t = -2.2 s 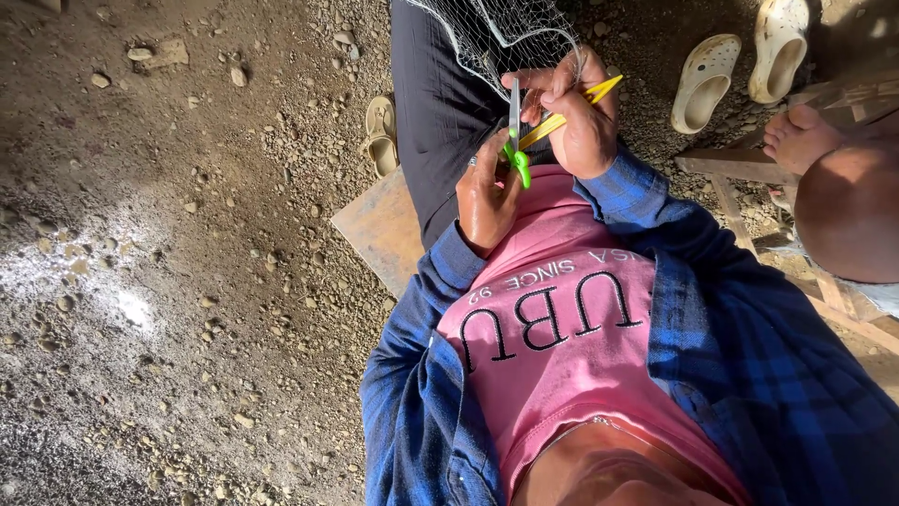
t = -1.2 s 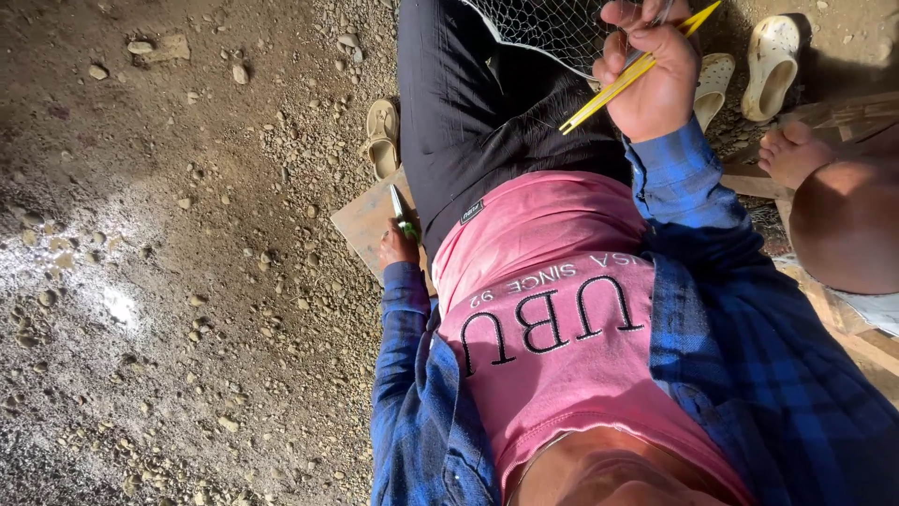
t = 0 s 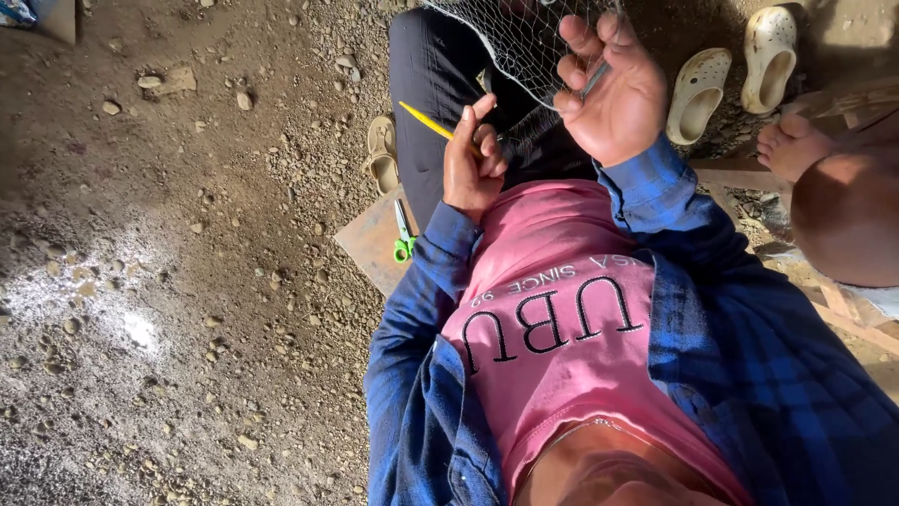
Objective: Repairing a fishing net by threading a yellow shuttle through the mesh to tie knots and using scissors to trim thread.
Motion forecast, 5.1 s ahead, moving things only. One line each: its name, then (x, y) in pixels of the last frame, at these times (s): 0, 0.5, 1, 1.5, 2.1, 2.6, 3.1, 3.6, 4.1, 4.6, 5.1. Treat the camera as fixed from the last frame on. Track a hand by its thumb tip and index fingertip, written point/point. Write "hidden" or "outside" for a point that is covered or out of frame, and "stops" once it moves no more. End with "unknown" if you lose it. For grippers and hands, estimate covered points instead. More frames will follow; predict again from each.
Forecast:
yellow netting shuttle: (447, 134) (392, 139) (378, 177) (371, 191) (367, 195) (357, 200) (346, 204) (349, 210) (350, 217) (385, 218) (373, 201)
white fishing net: (527, 45) (483, 60) (462, 76) (449, 86) (459, 65) (448, 69) (437, 72) (425, 84) (422, 97) (403, 93) (409, 83)
left hand: (470, 110)/(493, 98) (392, 116)/(399, 123) (373, 151)/(382, 151) (365, 164)/(375, 162) (358, 170)/(369, 170) (348, 176)/(359, 173) (333, 180)/(340, 178) (333, 195)/(354, 172) (348, 196)/(363, 183) (386, 194)/(393, 188) (379, 178)/(384, 172)
right hand: (604, 50)/(609, 38) (603, 28)/(585, 22) (579, 41)/(572, 38) (598, 42)/(593, 59) outside outside outside outside (528, 28)/(510, 59) outside outside

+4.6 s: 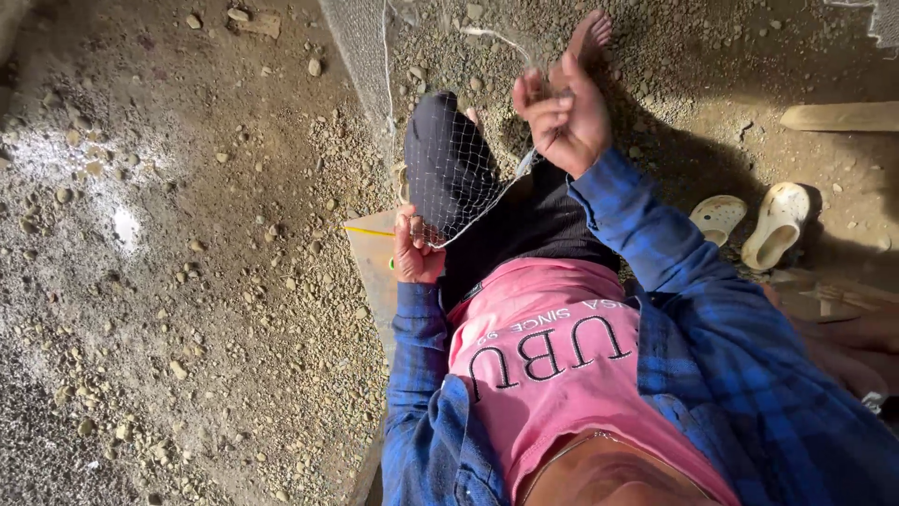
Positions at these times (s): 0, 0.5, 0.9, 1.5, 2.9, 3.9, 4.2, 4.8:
yellow netting shuttle: (395, 235) (391, 217) (390, 210) (396, 190) (478, 122) (610, 229) (616, 242) (622, 270)
white fishing net: (452, 148) (460, 144) (454, 133) (462, 129) (477, 68) (466, 68) (462, 68) (445, 73)
left hand: (405, 216)/(412, 212) (404, 200)/(411, 196) (404, 190)/(409, 189) (416, 169)/(422, 169) (470, 134)/(478, 112) (612, 242)/(632, 238) (620, 256)/(639, 255) (626, 281)/(643, 282)
right hand: (569, 56)/(539, 74) (568, 69)/(562, 69) (564, 59)/(550, 67) (561, 86)/(550, 100) (586, 99)/(571, 105) (583, 90)/(572, 88) (579, 85)/(566, 88) (502, 118)/(522, 83)

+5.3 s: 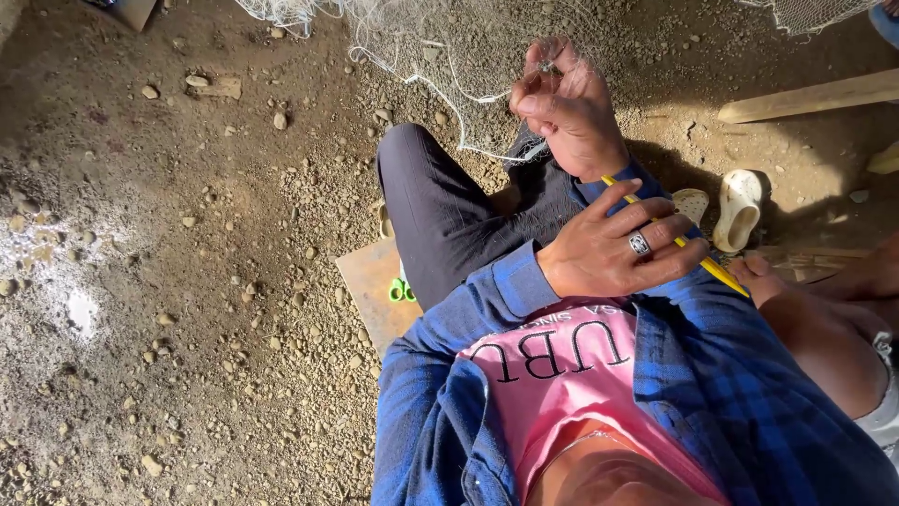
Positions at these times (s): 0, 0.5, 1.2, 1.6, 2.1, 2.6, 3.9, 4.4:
yellow netting shuttle: (676, 236) (689, 273) (691, 288) (690, 295) (689, 297) (470, 139) (501, 87) (468, 78)
white fishing net: (464, 67) (469, 58) (463, 59) (462, 61) (462, 62) (456, 63) (450, 37) (471, 47)
left hand: (674, 245)/(703, 243) (697, 279)/(717, 286) (696, 289)/(718, 297) (694, 300)/(714, 305) (689, 304)/(715, 307) (459, 147)/(466, 127) (477, 101)/(491, 86) (465, 91)/(475, 74)
right hand: (523, 103)/(532, 62) (526, 93)/(533, 55) (518, 85)/(527, 45) (515, 84)/(524, 43) (513, 84)/(522, 45) (515, 103)/(518, 53) (493, 96)/outside (496, 105)/(506, 15)

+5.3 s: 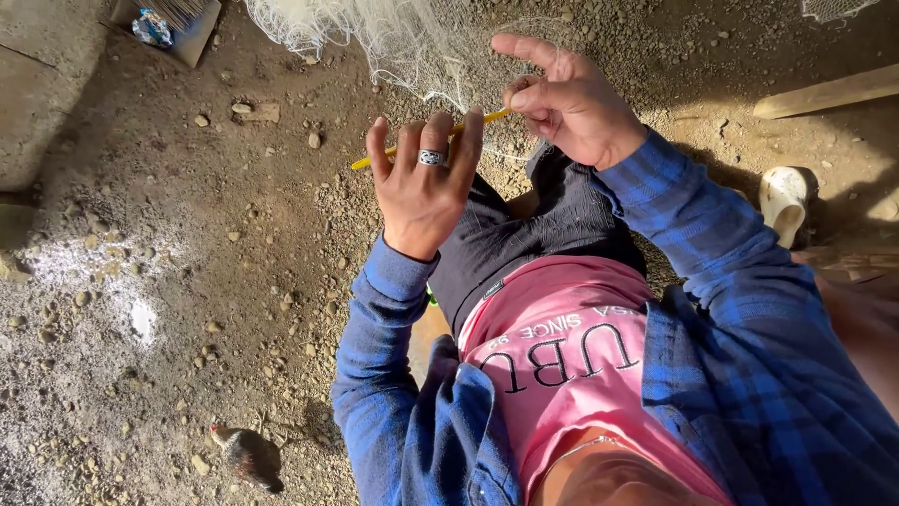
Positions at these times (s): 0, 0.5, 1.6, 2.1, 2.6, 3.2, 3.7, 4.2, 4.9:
yellow netting shuttle: (433, 138) (440, 130) (520, 233) (550, 242) (494, 143) (493, 140) (493, 103) (459, 102) (440, 118)
white fishing net: (442, 59) (448, 57) (457, 71) (466, 73) (470, 67) (462, 65) (440, 53) (451, 51) (457, 55)
left hand: (467, 128)/(471, 106) (479, 128)/(484, 111) (525, 237)/(532, 209) (565, 243)/(566, 217) (493, 153)/(494, 127) (495, 148)/(491, 124) (501, 107)/(490, 82) (448, 105)/(461, 85) (463, 110)/(476, 93)
right hand: (516, 100)/(497, 42) (510, 100)/(504, 36) (511, 114)/(502, 37) (517, 117)/(507, 45) (526, 114)/(520, 40) (521, 111)/(517, 29) (496, 109)/(538, 27) (517, 94)/(511, 24) (525, 87)/(499, 38)

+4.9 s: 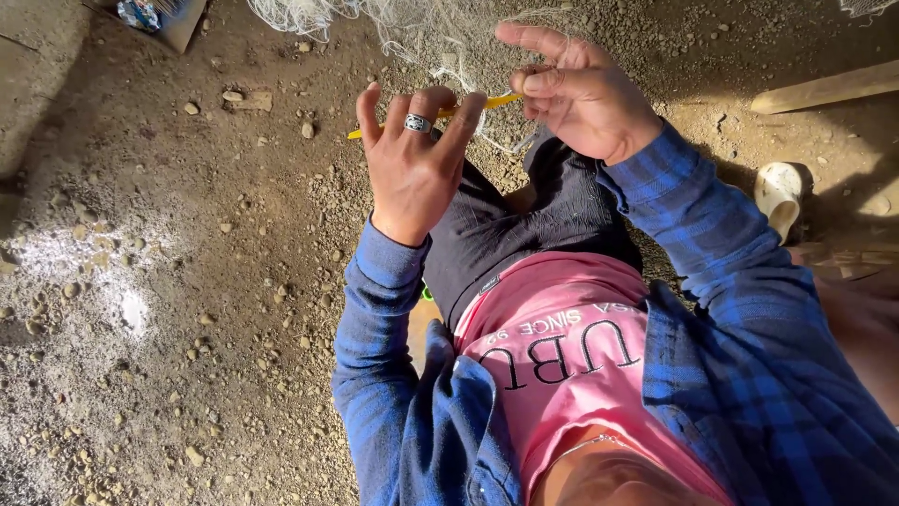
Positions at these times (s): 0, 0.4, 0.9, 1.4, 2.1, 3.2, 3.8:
yellow netting shuttle: (438, 114) (479, 156) (432, 137) (538, 218) (537, 253) (576, 258) (447, 112)
white fishing net: (457, 49) (462, 53) (463, 56) (462, 58) (460, 58) (467, 74) (463, 50)
left hand: (462, 106)/(476, 89) (530, 169)/(534, 145) (467, 126)/(476, 115) (577, 229)/(575, 225) (543, 256)/(545, 219) (583, 265)/(600, 218) (468, 105)/(491, 85)
right hand: (527, 83)/(500, 32) (531, 85)/(509, 29) (532, 91)/(511, 30) (519, 108)/(505, 34) (516, 118)/(502, 46) (514, 136)/(545, 39) (540, 90)/(536, 27)

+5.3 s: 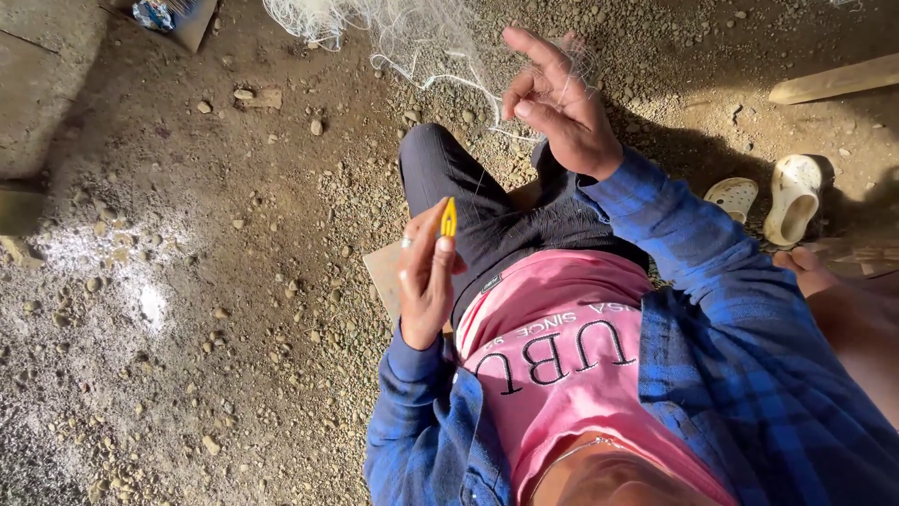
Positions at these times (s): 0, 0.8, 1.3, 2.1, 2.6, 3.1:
yellow netting shuttle: (447, 235) (504, 226) (505, 214) (463, 48) outside (525, 7)
white fishing net: (457, 59) (456, 61) (455, 73) (508, 33) (554, 47) (572, 27)
left hand: (445, 243)/(445, 204) (504, 230)/(515, 193) (505, 218)/(516, 185) (477, 39)/(512, 30) outside (530, 6)/(577, 18)
right hand: (519, 104)/(511, 36) (517, 94)/(511, 68) (526, 86)/(521, 88) (603, 29)/(585, 33) (646, 16)/(627, 23) (639, 14)/(624, 21)

